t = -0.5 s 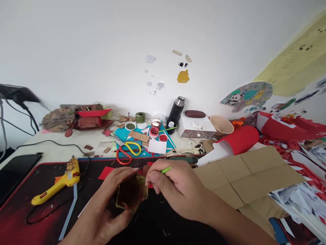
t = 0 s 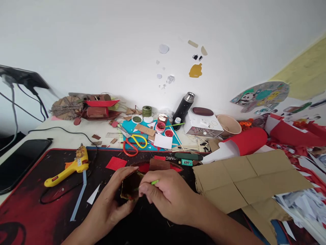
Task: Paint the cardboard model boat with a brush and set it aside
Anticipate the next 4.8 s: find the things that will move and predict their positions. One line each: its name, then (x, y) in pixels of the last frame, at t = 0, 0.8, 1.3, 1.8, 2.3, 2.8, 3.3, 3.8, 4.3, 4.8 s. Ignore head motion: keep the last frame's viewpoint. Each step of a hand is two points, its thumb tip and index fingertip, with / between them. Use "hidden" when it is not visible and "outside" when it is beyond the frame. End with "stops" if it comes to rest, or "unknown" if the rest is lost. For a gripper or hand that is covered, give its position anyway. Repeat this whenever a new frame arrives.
paint-stained mixing cup: (131, 186) (133, 186) (134, 183) (134, 181) (136, 180) (136, 178) (134, 180) (133, 184) (134, 182) (132, 179)
green paintbrush: (153, 182) (152, 181) (156, 182) (150, 182) (159, 174) (154, 182) (155, 173) (156, 175) (158, 178) (158, 179)
left hand: (132, 190)/(137, 171) (133, 190)/(138, 171) (135, 188)/(138, 169) (136, 186)/(140, 167) (138, 185)/(141, 167) (137, 184)/(140, 166) (136, 184)/(137, 167) stops
right hand: (138, 182)/(144, 202) (141, 181)/(146, 198) (142, 179)/(146, 198) (140, 180)/(145, 198) (146, 173)/(148, 189) (143, 179)/(149, 196) (161, 164)/(155, 181) (164, 162)/(158, 183) (167, 172)/(158, 190) (162, 186)/(154, 193)

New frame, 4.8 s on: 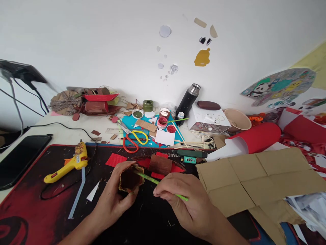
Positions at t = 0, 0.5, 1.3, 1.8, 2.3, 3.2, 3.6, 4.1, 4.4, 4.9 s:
paint-stained mixing cup: (131, 178) (130, 173) (130, 172) (131, 172) (129, 171) (134, 173) (134, 173) (131, 170) stops
green paintbrush: (157, 182) (154, 186) (157, 182) (153, 179) (152, 178) (158, 183) (164, 180) (161, 183) (160, 183) (154, 183)
left hand: (134, 183)/(134, 165) (132, 177)/(131, 163) (129, 175)/(130, 159) (129, 176)/(130, 159) (129, 175)/(131, 158) (132, 178)/(134, 160) (132, 177)/(134, 159) (129, 174)/(130, 156) stops
right hand: (161, 192)/(152, 198) (155, 205)/(150, 204) (161, 192)/(158, 201) (161, 194)/(155, 190) (162, 194)/(154, 190) (156, 192)/(155, 195) (169, 188)/(162, 191) (163, 198)/(158, 201) (160, 197)/(156, 200) (159, 198)/(154, 200)

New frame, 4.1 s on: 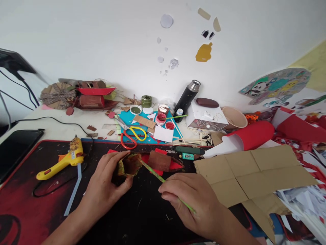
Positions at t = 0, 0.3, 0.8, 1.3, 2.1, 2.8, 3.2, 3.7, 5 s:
green paintbrush: (161, 179) (160, 179) (154, 180) (155, 178) (161, 182) (158, 183) (161, 182) (160, 184) (154, 178)
right hand: (163, 194)/(158, 196) (160, 193)/(156, 195) (159, 194)/(154, 196) (161, 194)/(153, 195) (161, 196)/(163, 203) (160, 202)/(164, 211) (161, 198)/(166, 208) (162, 203)/(168, 213) (164, 192)/(154, 191)

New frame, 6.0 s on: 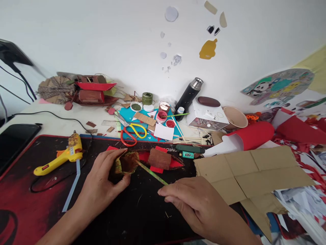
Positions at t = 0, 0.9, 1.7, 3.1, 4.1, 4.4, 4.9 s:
green paintbrush: (158, 178) (158, 177) (153, 174) (158, 173) (161, 182) (165, 183) (167, 180)
left hand: (125, 168)/(126, 150) (126, 167)/(127, 150) (128, 174)/(132, 155) (122, 170)/(125, 152) (123, 173)/(127, 155) stops
right hand: (168, 194)/(158, 195) (163, 194)/(157, 194) (163, 188)/(153, 183) (171, 185)/(158, 181) (165, 203)/(157, 193) (171, 194)/(164, 196) (174, 186)/(167, 192)

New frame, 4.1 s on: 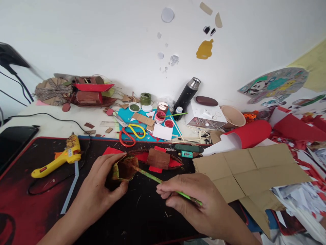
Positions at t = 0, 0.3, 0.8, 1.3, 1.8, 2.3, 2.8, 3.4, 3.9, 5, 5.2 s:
paint-stained mixing cup: (125, 169) (126, 169) (126, 170) (126, 171) (128, 175) (114, 169) (178, 93) (200, 111) (191, 124) stops
green paintbrush: (159, 181) (164, 182) (165, 179) (169, 173) (170, 170) (176, 161) (194, 181) (196, 187) (194, 189) (189, 158) (182, 155)
left hand: (123, 174)/(126, 155) (123, 174)/(126, 155) (123, 172)/(126, 156) (122, 174)/(127, 157) (124, 178)/(129, 159) (117, 172)/(117, 153) (185, 97)/(180, 83) (204, 116)/(200, 106) (189, 128)/(191, 121) (142, 103)/(136, 95) (146, 102)/(139, 93)
right hand: (163, 202)/(155, 193) (169, 193)/(163, 195) (173, 185)/(165, 191) (177, 170)/(170, 176) (177, 158)/(171, 170) (208, 151)/(188, 160) (228, 170)/(206, 179) (218, 171)/(198, 182) (214, 171)/(196, 183) (220, 149)/(198, 157) (212, 145)/(191, 154)

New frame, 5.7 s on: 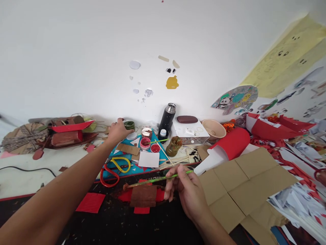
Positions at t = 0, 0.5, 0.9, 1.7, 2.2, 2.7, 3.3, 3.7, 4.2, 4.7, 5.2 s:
green paintbrush: (158, 179) (159, 180) (156, 179) (135, 139) (136, 139) (135, 139) (136, 142) (136, 143) (137, 140) (135, 145) (138, 145)
green paint jar: (129, 127) (130, 130) (128, 143) stops
left hand: (134, 130)/(124, 120) (133, 135)/(127, 122) (130, 148)/(125, 132) (128, 149)/(126, 131) stops
right hand: (180, 164)/(167, 176) (179, 164)/(167, 177) (173, 161)/(162, 176) (133, 134)/(134, 142) (130, 136)/(133, 144) (128, 138)/(132, 143) (129, 140)/(130, 146) (129, 142)/(130, 148) (129, 139)/(131, 148) (128, 143)/(132, 150) (131, 145)/(132, 151)

